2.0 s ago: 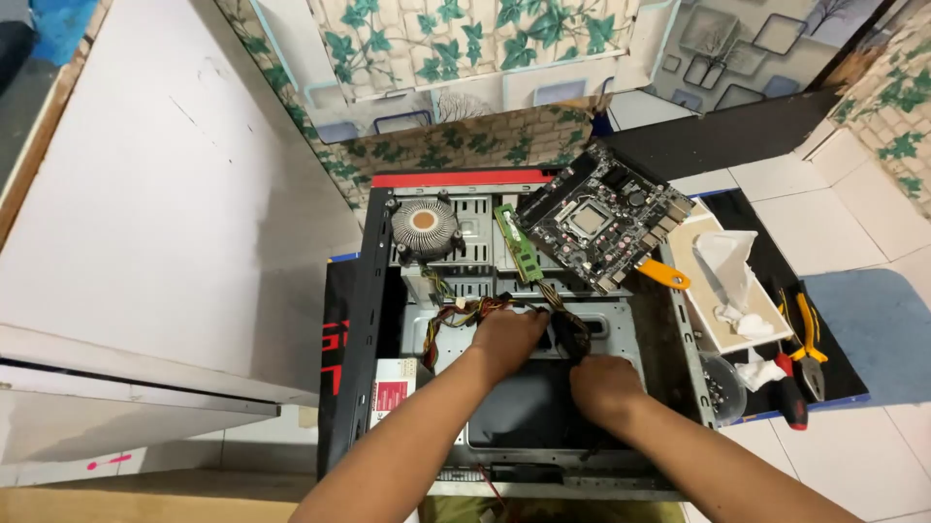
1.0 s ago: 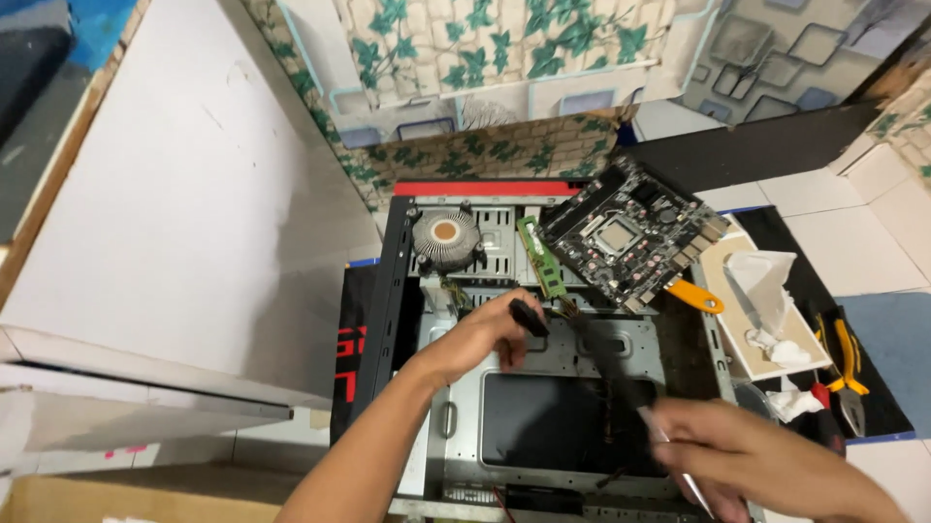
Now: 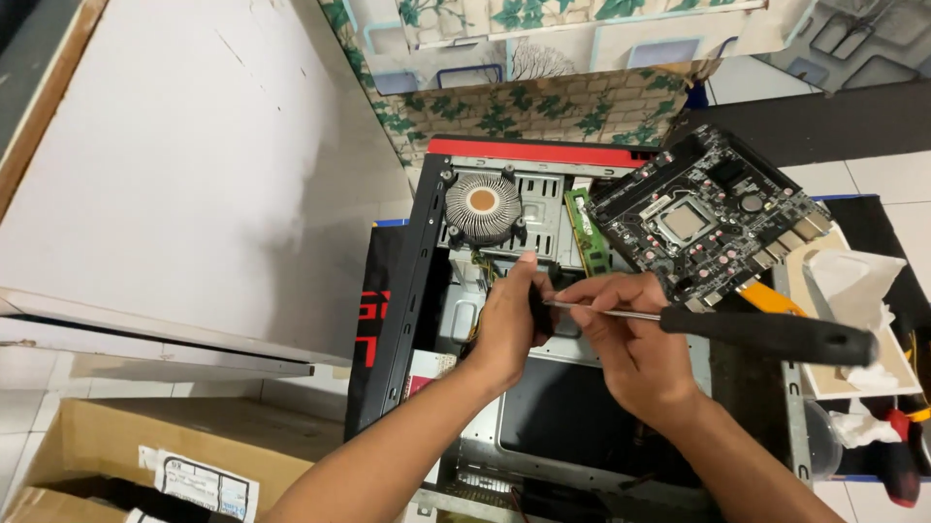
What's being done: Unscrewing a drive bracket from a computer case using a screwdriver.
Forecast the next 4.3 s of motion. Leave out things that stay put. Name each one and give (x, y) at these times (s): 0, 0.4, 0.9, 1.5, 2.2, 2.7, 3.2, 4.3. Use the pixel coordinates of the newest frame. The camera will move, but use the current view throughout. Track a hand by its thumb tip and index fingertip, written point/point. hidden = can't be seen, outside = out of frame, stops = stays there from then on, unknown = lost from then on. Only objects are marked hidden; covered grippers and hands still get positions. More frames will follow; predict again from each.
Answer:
black-handled screwdriver: (710, 325) (709, 326) (709, 311) (707, 300) (702, 298) (703, 304) (698, 306) (699, 313)
left hand: (525, 256)/(547, 304) (538, 261)/(556, 308) (544, 269)/(556, 313) (551, 269)/(557, 317) (553, 269)/(560, 309) (553, 273)/(559, 315) (545, 277)/(560, 306) (548, 281)/(553, 319)

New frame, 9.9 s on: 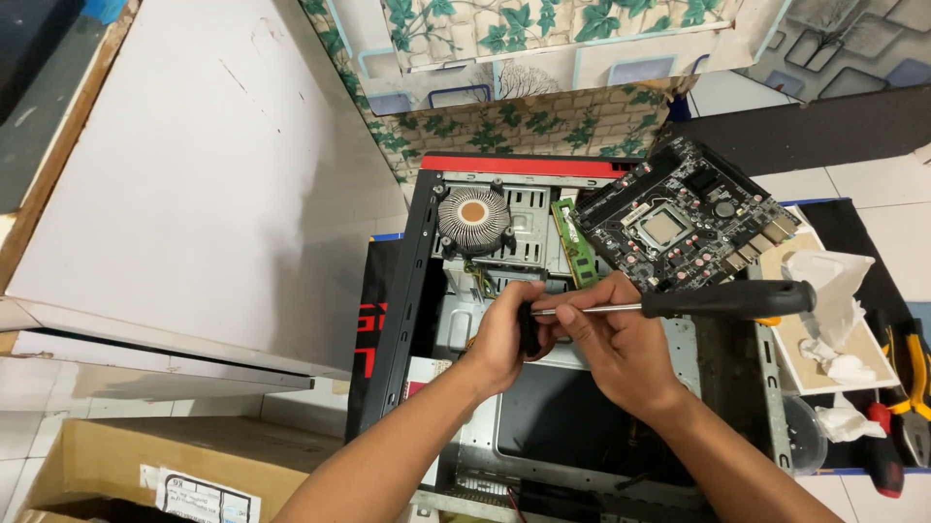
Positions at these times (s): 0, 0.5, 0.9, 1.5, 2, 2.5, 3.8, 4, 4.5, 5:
left hand: (536, 281)/(539, 327) (531, 283)/(533, 320) (529, 286)/(534, 327) (530, 286)/(543, 321) (530, 288)/(541, 322) (527, 278)/(535, 318) (530, 284)/(537, 320) (532, 285)/(543, 313) stops
right hand: (563, 309)/(573, 306) (550, 315)/(563, 310) (549, 321)/(561, 314) (552, 320)/(565, 315) (549, 318)/(562, 314) (569, 301)/(576, 303) (549, 318)/(562, 316) (550, 316)/(561, 314) (548, 325)/(561, 322) (555, 316)/(567, 314)

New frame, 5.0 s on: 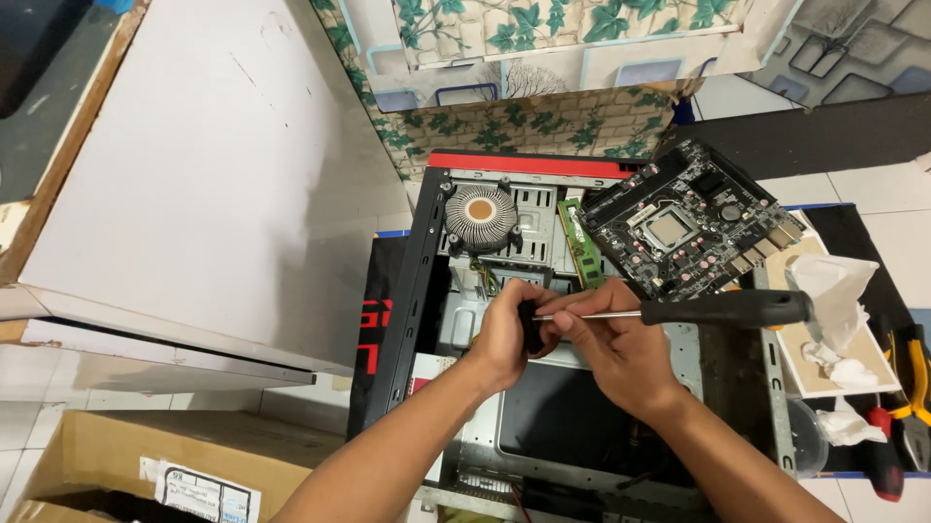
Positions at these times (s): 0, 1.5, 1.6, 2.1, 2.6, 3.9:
black-handled screwdriver: (675, 311) (667, 311) (659, 319) (659, 313) (668, 320) (657, 315)
left hand: (535, 283)/(546, 307) (534, 285)/(544, 307) (536, 285)/(539, 312) (532, 287)/(531, 320) (533, 286)/(544, 315) (529, 283)/(534, 311)

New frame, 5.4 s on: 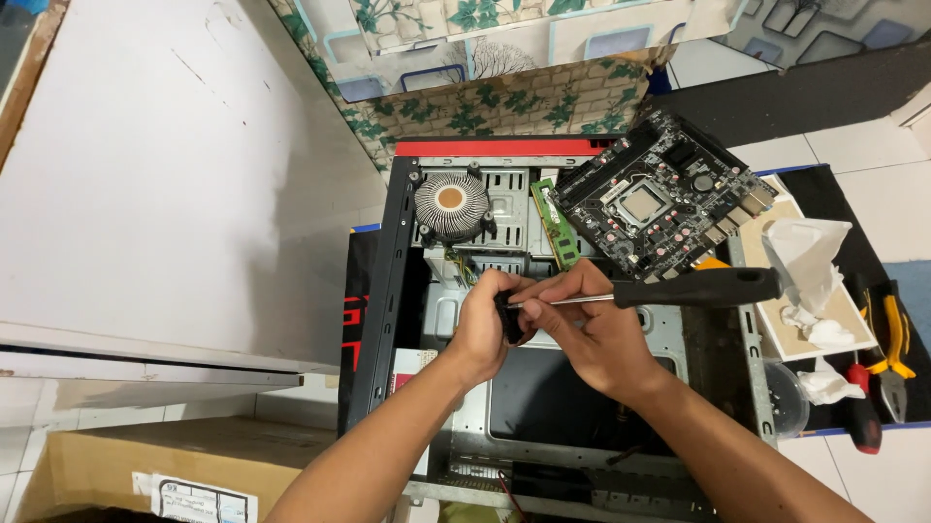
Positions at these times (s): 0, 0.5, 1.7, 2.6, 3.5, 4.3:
left hand: (511, 272)/(528, 293) (511, 274)/(525, 294) (513, 277)/(512, 302) (512, 276)/(531, 296) stops

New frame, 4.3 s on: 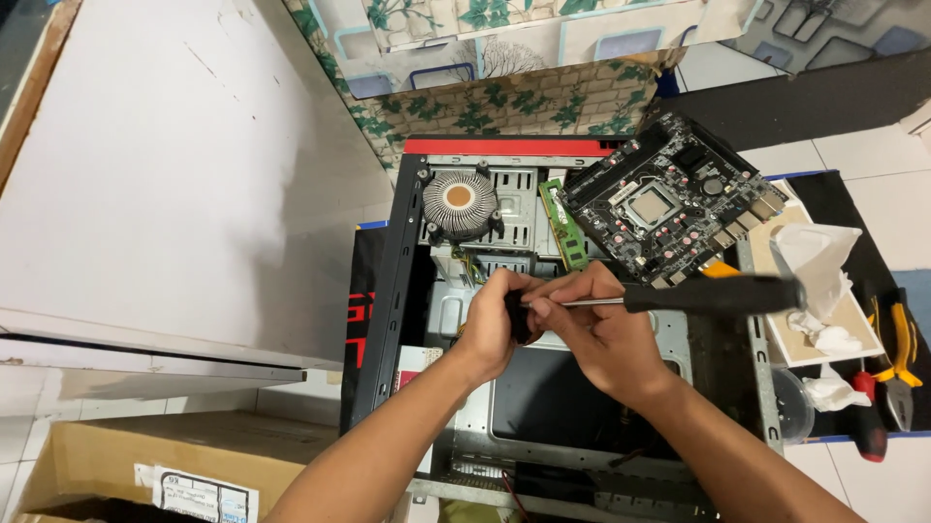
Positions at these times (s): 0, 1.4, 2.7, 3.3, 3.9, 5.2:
black-handled screwdriver: (660, 298) (662, 301) (661, 337) (654, 347) (657, 341) (653, 348)
left hand: (517, 274)/(540, 294) (519, 275)/(541, 293) (521, 269)/(535, 291) (519, 268)/(531, 290) (518, 269)/(537, 290) (501, 263)/(508, 303)
right hand: (541, 304)/(551, 301) (539, 305)/(550, 306) (537, 310)/(546, 311) (539, 307)/(545, 309) (538, 310)/(548, 308) (533, 320)/(544, 319)

